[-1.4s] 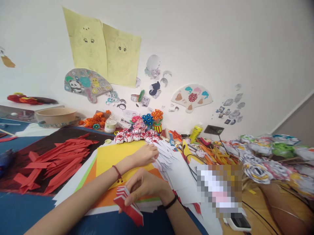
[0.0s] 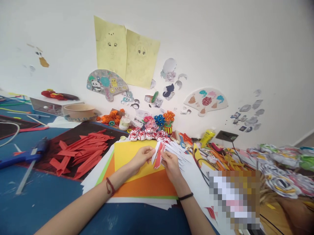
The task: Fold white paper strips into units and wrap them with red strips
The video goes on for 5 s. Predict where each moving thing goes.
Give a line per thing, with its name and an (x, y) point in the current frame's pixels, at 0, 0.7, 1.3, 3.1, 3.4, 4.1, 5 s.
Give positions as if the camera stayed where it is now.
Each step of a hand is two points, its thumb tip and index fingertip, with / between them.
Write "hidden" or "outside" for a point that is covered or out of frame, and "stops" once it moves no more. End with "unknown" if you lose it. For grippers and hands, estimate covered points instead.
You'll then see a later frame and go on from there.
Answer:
stack of red and white folded paper strips: (159, 155) (158, 156) (158, 155) (154, 160) (154, 161) (158, 157) (160, 154)
folded red paper strip: hidden hidden hidden hidden hidden (149, 170) (148, 163)
left hand: (158, 150)/(155, 157) (156, 151)/(155, 158) (156, 151)/(157, 153) (97, 155)/(93, 158) (98, 152)/(95, 155) (150, 173)/(146, 170) (144, 160)/(144, 162)
right hand: (161, 151)/(157, 153) (160, 153)/(157, 153) (160, 152)/(160, 157) (155, 155)/(156, 161) (155, 156)/(154, 158) (159, 152)/(159, 157) (164, 149)/(162, 152)

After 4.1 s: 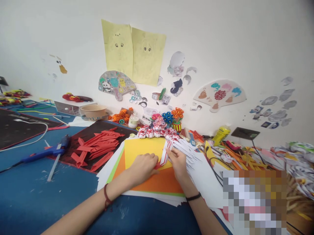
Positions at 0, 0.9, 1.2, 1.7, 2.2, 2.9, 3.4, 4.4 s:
folded red paper strip: (157, 166) (156, 159) (158, 152) (158, 162) (157, 162) (155, 164) (156, 155) (159, 147)
left hand: (158, 169)/(154, 165) (152, 156)/(152, 158) (156, 151)/(154, 153) (158, 161)/(153, 164) (157, 161)/(154, 161) (150, 163)/(150, 161) (151, 157)/(151, 157) (157, 148)/(160, 144)
right hand: (167, 149)/(166, 154) (172, 146)/(170, 149) (173, 146)/(171, 149) (172, 146)/(172, 150) (169, 147)/(169, 151) (168, 148)/(167, 150) (169, 147)/(167, 149) (171, 148)/(170, 151)

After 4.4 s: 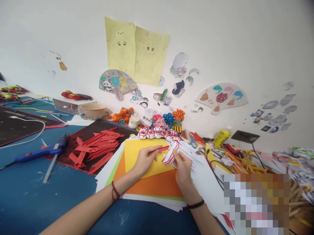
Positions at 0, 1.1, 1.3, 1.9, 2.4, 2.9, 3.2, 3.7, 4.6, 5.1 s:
stack of red and white folded paper strips: (170, 155) (167, 157) (167, 155) (167, 156) (167, 156) (166, 156) (164, 156) (163, 159) stops
left hand: (160, 150)/(162, 146) (161, 150)/(164, 145) (160, 149)/(163, 145) (162, 152)/(167, 145) (163, 153)/(166, 147) (165, 160)/(164, 153) (164, 157)/(162, 156) (165, 158)/(162, 158) (165, 157)/(162, 157) (164, 156)/(160, 158)
right hand: (174, 150)/(172, 154) (169, 151)/(170, 158) (170, 151)/(169, 155) (170, 151)/(169, 155) (171, 151)/(169, 155) (167, 153)/(168, 159) (166, 154)/(165, 157) (164, 155)/(163, 157) stops

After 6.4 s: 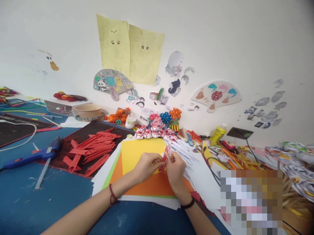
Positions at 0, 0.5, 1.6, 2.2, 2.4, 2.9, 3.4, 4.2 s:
stack of red and white folded paper strips: (165, 159) (166, 156) (159, 160) (158, 161) stops
left hand: (164, 163)/(164, 168) (166, 164)/(164, 170) (160, 158)/(159, 158) (159, 158)/(156, 158) (159, 158)/(156, 158) (160, 159)/(158, 156) (160, 159)/(159, 159) (162, 162)/(162, 162)
right hand: (167, 152)/(168, 160) (166, 153)/(167, 161) (160, 154)/(156, 155) (160, 155)/(157, 157) (161, 156)/(159, 160) (161, 157)/(158, 157) (160, 158)/(157, 157) (160, 161)/(157, 160)

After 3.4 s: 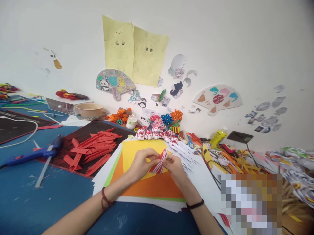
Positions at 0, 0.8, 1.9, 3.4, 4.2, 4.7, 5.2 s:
stack of red and white folded paper strips: (159, 163) (160, 165) (160, 163) (162, 161) (165, 160) (165, 163) (165, 165)
left hand: (162, 160)/(161, 161) (164, 163)/(164, 164) (164, 161)/(162, 160) (165, 161)/(164, 162) (167, 161)/(163, 172) (166, 166)/(165, 176) (167, 168)/(168, 177)
right hand: (162, 160)/(158, 158) (162, 162)/(159, 161) (163, 161)/(159, 159) (164, 155)/(166, 164) (166, 156)/(165, 161) (167, 161)/(162, 157) (168, 163)/(164, 160)

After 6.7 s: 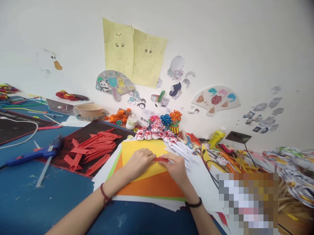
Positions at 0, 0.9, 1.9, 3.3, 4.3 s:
stack of red and white folded paper strips: (160, 160) (162, 160) (167, 159) (161, 162) (160, 161)
left hand: (155, 160)/(152, 162) (157, 164)/(156, 160) (164, 163)/(160, 163) (174, 137)/(177, 140) (178, 135)/(177, 133)
right hand: (160, 161)/(159, 158) (161, 160)/(158, 161) (166, 159)/(165, 164) (166, 164)/(165, 160) (165, 163)/(164, 160)

